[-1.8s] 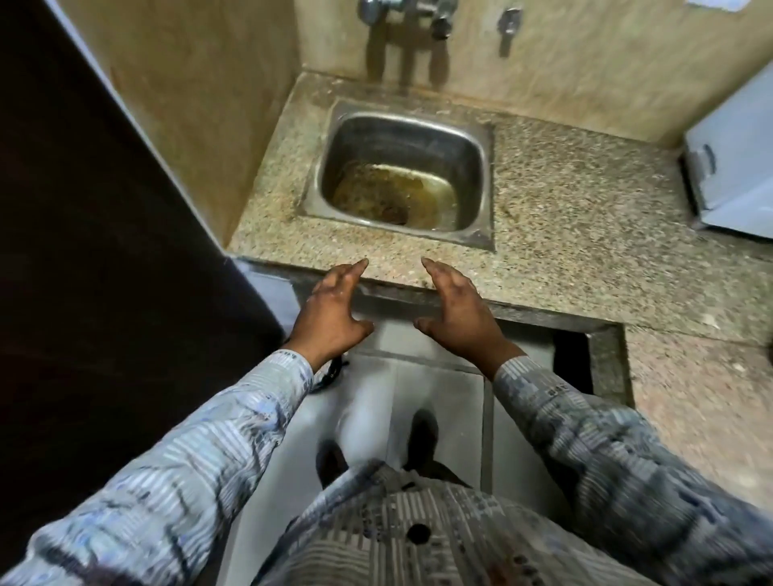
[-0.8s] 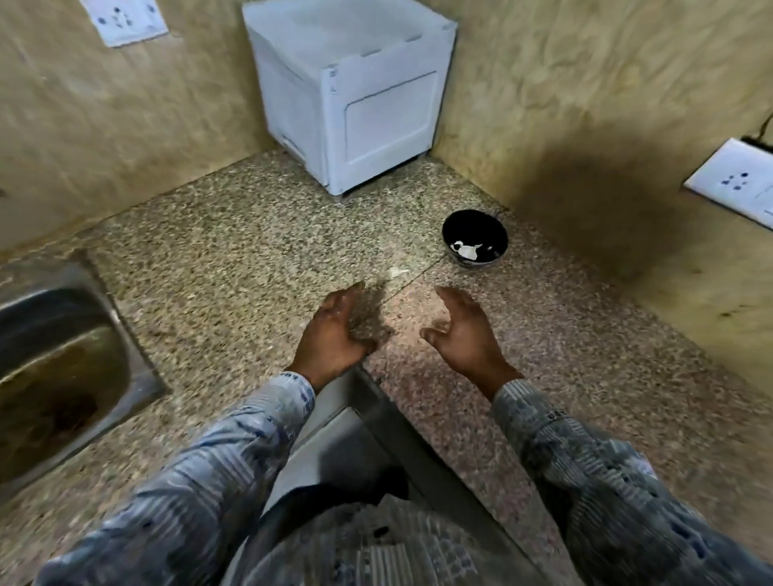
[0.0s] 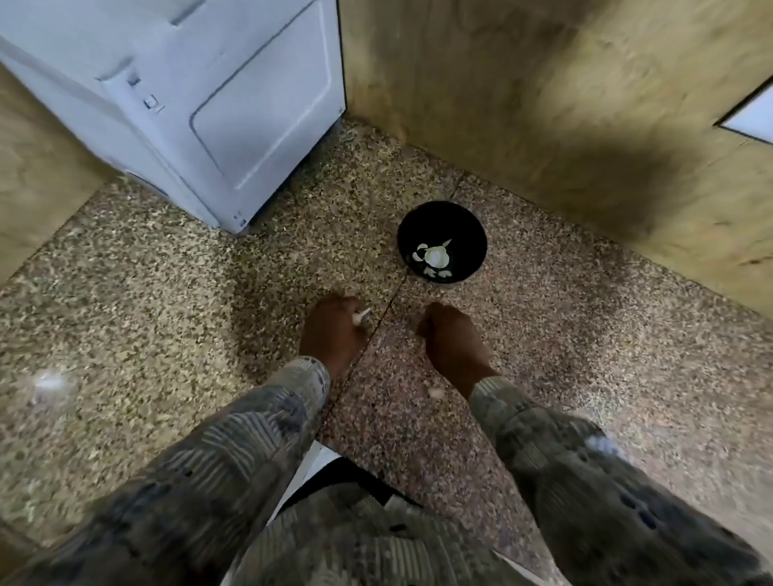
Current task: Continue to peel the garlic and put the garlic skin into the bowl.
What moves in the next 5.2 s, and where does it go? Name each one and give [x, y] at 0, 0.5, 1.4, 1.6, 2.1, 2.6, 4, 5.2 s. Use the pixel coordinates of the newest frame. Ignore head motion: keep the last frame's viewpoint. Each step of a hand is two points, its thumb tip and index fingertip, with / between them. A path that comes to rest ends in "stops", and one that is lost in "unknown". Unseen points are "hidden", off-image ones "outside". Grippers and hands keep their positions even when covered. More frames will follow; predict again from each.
garlic bulb piece with stem: [360, 317] [369, 331] [404, 349] [404, 345] [403, 349] [371, 336] [351, 333] [351, 333]
small garlic clove: [436, 393] [436, 393] [463, 287] hidden hidden hidden hidden hidden
pale garlic clove: hidden hidden hidden hidden hidden [406, 351] [408, 365] [417, 365]
left hand: [365, 327]/[361, 312] [367, 346]/[368, 331] [404, 355]/[410, 344] [407, 351]/[412, 341] [403, 349]/[410, 348] [370, 335]/[372, 336] [399, 362]/[402, 364] [408, 364]/[423, 364]
right hand: [432, 324]/[428, 324] [449, 410]/[465, 408] [443, 289]/[444, 286] [426, 321]/[425, 316] [411, 350]/[411, 357] [404, 360]/[406, 354] [416, 363]/[418, 366] [430, 362]/[425, 357]

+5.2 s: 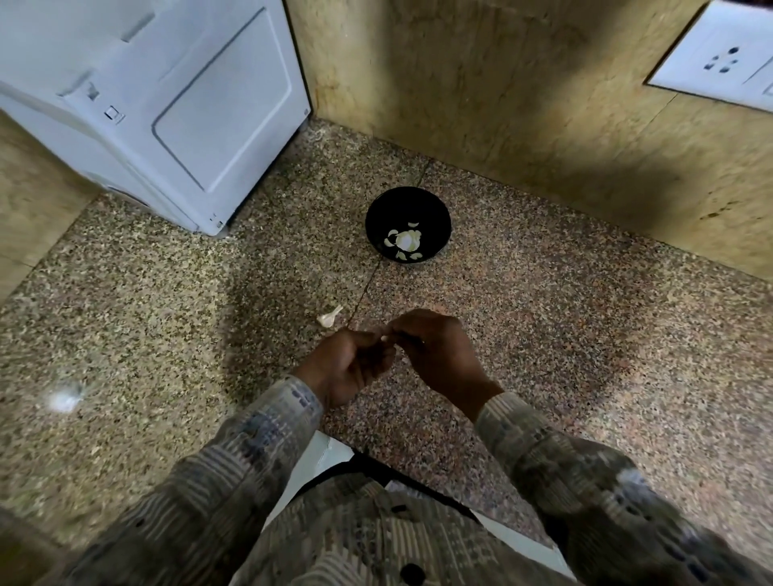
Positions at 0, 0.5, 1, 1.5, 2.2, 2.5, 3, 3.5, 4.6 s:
pale garlic clove: [385, 337] [410, 326] [399, 335] [383, 358] [391, 327] [397, 335] [394, 340] [387, 350] [386, 343]
left hand: [378, 338]/[392, 337] [394, 334]/[401, 328] [380, 344]/[388, 333] [379, 360]/[382, 364] [387, 332]/[392, 331] [394, 336]/[395, 329] [390, 343]/[397, 334] [386, 355]/[395, 346] [381, 347]/[385, 339]
right hand: [397, 333]/[391, 328] [420, 331]/[412, 325] [409, 344]/[407, 337] [389, 359]/[389, 351] [397, 335]/[397, 329] [406, 339]/[397, 335] [406, 340]/[399, 343] [402, 342]/[397, 343] [393, 348]/[390, 347]

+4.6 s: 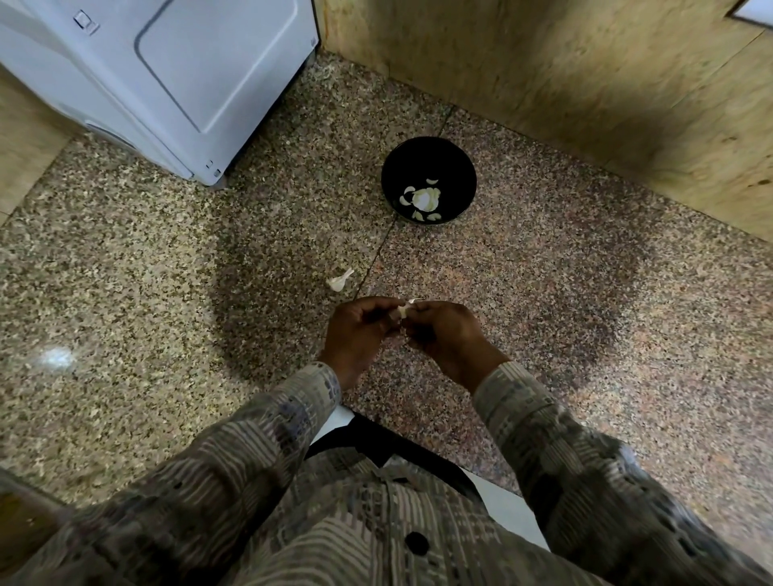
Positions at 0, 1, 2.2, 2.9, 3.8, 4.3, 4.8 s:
pale garlic clove: [403, 311] [400, 315] [410, 277] stops
left hand: [397, 315]/[401, 306] [393, 321]/[396, 315] [402, 322]/[408, 324] [407, 334]/[416, 330] [402, 319]/[412, 318] [398, 315]/[408, 311] [399, 321]/[405, 322]
right hand: [410, 316]/[407, 315] [406, 318]/[408, 314] [415, 324]/[410, 316] [410, 324]/[427, 310] [417, 316]/[428, 302] [422, 287]/[422, 281] [426, 282]/[429, 277]

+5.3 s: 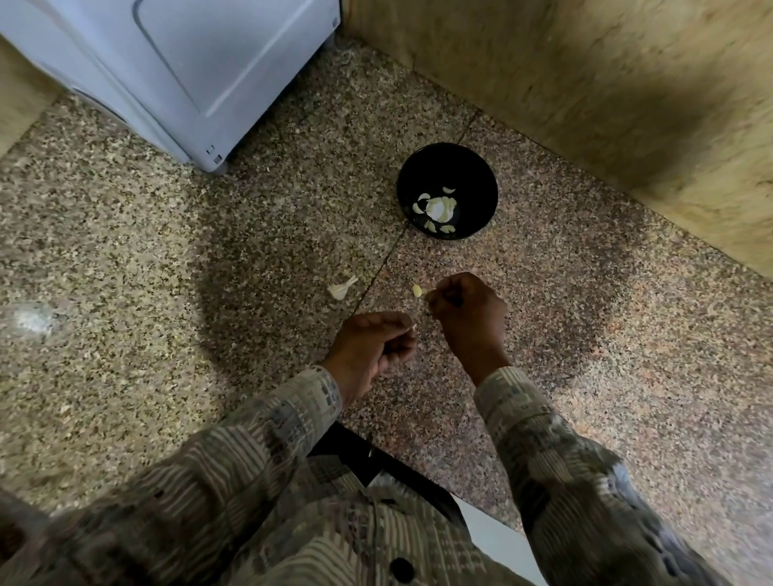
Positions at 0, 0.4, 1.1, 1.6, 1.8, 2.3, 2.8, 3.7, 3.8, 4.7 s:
bits of garlic skin: [414, 329] [413, 304] [415, 322] [398, 328] [398, 328] [398, 328] [398, 328] [427, 308] [421, 314] hidden
left hand: [406, 326]/[411, 325] [410, 314]/[416, 310] [415, 337]/[418, 335] [392, 345]/[394, 343] [389, 332]/[395, 340] [370, 368]/[386, 365] [398, 355]/[406, 351] [415, 311]/[428, 308] [413, 315]/[426, 310] [413, 293]/[424, 295]
right hand: [432, 296]/[439, 293] [422, 315]/[428, 310] [421, 324]/[422, 323] [441, 291]/[435, 289] [454, 306]/[447, 306] [436, 329]/[434, 314] [446, 300]/[444, 297] [435, 311]/[429, 314] [432, 313]/[427, 318] [427, 293]/[419, 293]

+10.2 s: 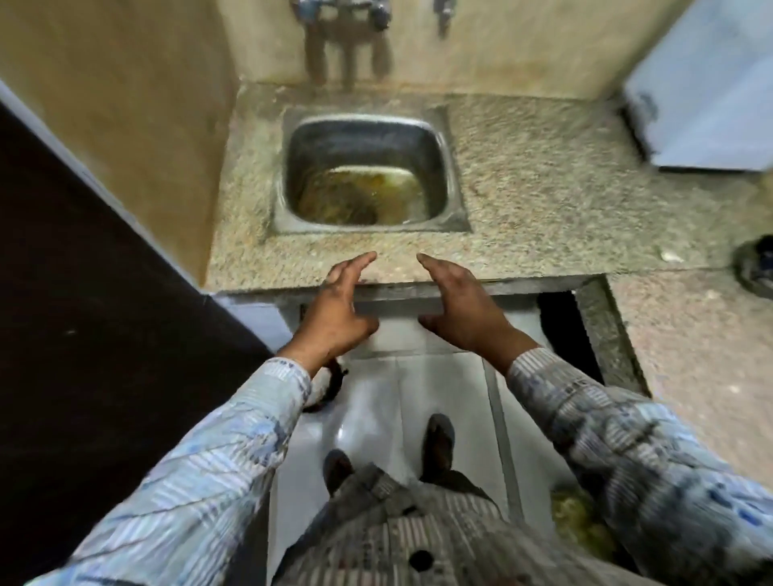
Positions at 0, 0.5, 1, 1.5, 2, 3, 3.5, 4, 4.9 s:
garlic bulb piece with stem: [670, 255] [670, 255] [670, 255] [670, 255] [670, 255] [720, 260] [729, 270] [709, 277] [674, 250]
pale garlic clove: hidden hidden hidden hidden [710, 287] outside stops
left hand: [370, 325]/[373, 257] [597, 285]/[645, 208] [753, 302]/outside [716, 286]/[737, 240] [683, 251]/[679, 237] [717, 257]/[734, 258] [724, 266]/[729, 266] [690, 257]/[705, 257] [695, 298]/[698, 299]
right hand: [422, 320]/[422, 256] [632, 301]/[692, 243] [761, 317]/outside [733, 300]/[766, 282] [716, 284]/[713, 286] [728, 258]/[734, 258] [734, 268]/[745, 265] [708, 276]/[714, 277] [697, 303]/[703, 303]

